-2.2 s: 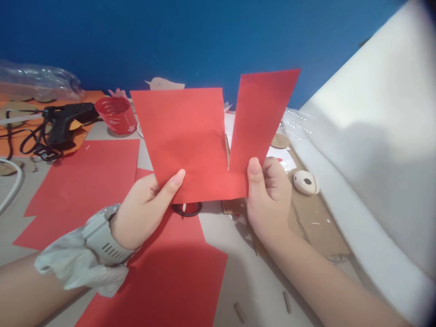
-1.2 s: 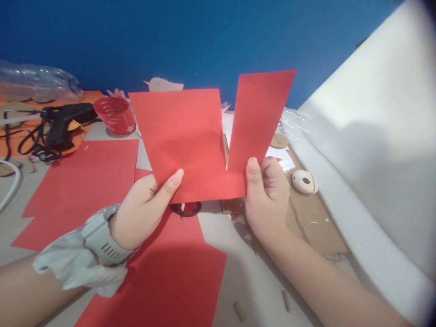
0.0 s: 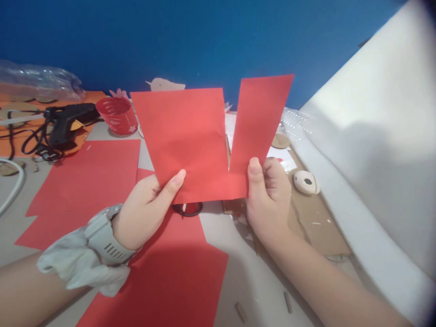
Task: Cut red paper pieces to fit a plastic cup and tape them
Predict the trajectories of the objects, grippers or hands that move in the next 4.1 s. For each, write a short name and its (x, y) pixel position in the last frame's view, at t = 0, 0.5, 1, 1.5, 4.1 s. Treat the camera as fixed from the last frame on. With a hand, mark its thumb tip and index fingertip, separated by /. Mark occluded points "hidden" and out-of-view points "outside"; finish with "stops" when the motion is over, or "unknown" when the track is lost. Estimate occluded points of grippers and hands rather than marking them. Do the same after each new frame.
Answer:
large red paper piece: (185, 144) (188, 148) (188, 148) (186, 146) (158, 152)
red paper strip: (259, 125) (265, 122) (246, 145) (262, 125) (233, 175)
left hand: (185, 174)/(183, 198) (188, 176)/(189, 196) (184, 173)/(182, 202) (183, 172)/(172, 204) (195, 188)/(193, 197)
right hand: (252, 163)/(254, 183) (252, 163)/(248, 175) (249, 164)/(238, 165) (252, 166)/(240, 167) (205, 195)/(185, 189)

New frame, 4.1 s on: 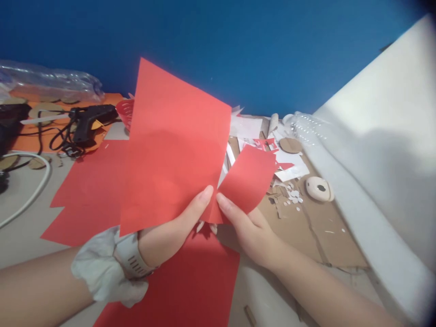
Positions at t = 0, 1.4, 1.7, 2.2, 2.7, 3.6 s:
red paper strip: (248, 178) (246, 176) (249, 173) (251, 170) (242, 181) (253, 170)
left hand: (210, 189)/(205, 198) (205, 189)/(190, 174) (203, 188)/(190, 172) (207, 182)/(200, 184) (213, 185)/(209, 223) unknown
right hand: (219, 196)/(199, 189) (217, 195)/(199, 200) (216, 194)/(203, 208) (217, 189)/(207, 211) (219, 191)/(207, 196) (219, 191)/(218, 219)

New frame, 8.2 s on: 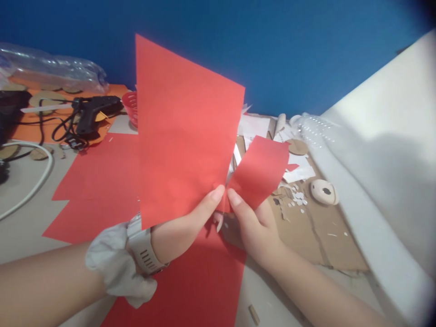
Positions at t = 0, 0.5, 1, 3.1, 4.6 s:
large red paper piece: hidden (183, 142) hidden hidden (173, 151)
red paper strip: (259, 171) (264, 165) (265, 166) (253, 179) (258, 167)
right hand: (229, 190)/(223, 214) (230, 190)/(224, 216) (229, 190)/(222, 215) (235, 192)/(231, 215) (235, 191)/(224, 230)

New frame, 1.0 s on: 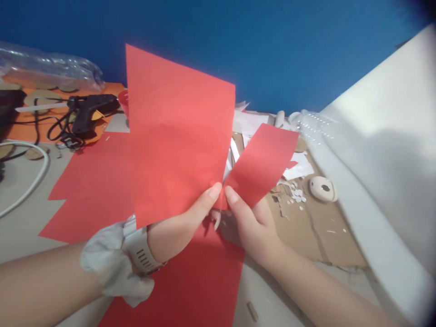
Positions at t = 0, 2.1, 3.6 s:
red paper strip: (262, 163) (250, 177) (255, 164)
right hand: (226, 187)/(219, 213) (232, 190)/(228, 213) (232, 189)/(220, 229)

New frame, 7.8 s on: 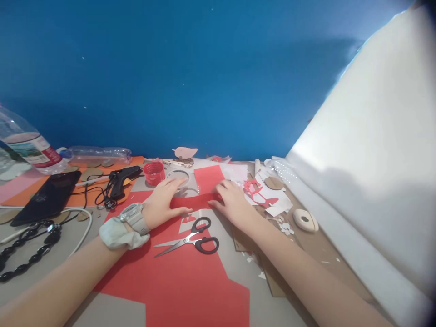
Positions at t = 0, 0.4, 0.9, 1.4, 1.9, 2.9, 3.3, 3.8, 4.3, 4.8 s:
clear ribbed plastic cup: (189, 192) (190, 202) (190, 198) (193, 198) (192, 199) (193, 205) (194, 208) (199, 204) stops
left hand: (192, 207)/(189, 178) (194, 215)/(193, 189) (195, 215)/(194, 186) (197, 214)/(195, 182) (198, 207)/(199, 190) (198, 214)/(198, 190) (200, 220)/(188, 186) (196, 220)/(185, 184) (196, 216)/(186, 187) (197, 215)/(191, 190)
right hand: (212, 199)/(214, 197) (212, 197)/(209, 191) (200, 211)/(202, 194) (201, 214)/(199, 189) (200, 206)/(201, 193) (197, 216)/(200, 186) (198, 219)/(194, 193) (196, 219)/(200, 191) (199, 218)/(200, 190) (201, 217)/(201, 194)

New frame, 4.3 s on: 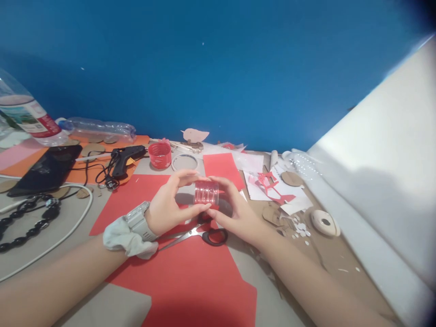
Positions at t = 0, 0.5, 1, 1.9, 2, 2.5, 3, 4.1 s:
large red paper piece: (222, 167) (222, 167) (222, 167) (222, 167) (220, 172) (207, 165) (203, 182) (212, 186)
red paper strip: (206, 193) (207, 194) (208, 194) (196, 181) (194, 181) (185, 183) hidden (193, 189)
clear ribbed plastic cup: (206, 193) (207, 194) (208, 194) (197, 181) (195, 181) (185, 183) (184, 185) (192, 189)
left hand: (205, 207)/(196, 174) (206, 206)/(201, 177) (207, 206)/(207, 177) (200, 188)/(196, 170) (199, 186)/(195, 169) (197, 186)/(194, 168) (199, 195)/(198, 172) (199, 199)/(199, 179)
right hand: (209, 209)/(211, 179) (211, 208)/(212, 183) (211, 208)/(212, 183) (233, 198)/(227, 176) (233, 195)/(222, 179) (231, 192)/(212, 176) (207, 208)/(201, 186) (212, 210)/(200, 191)

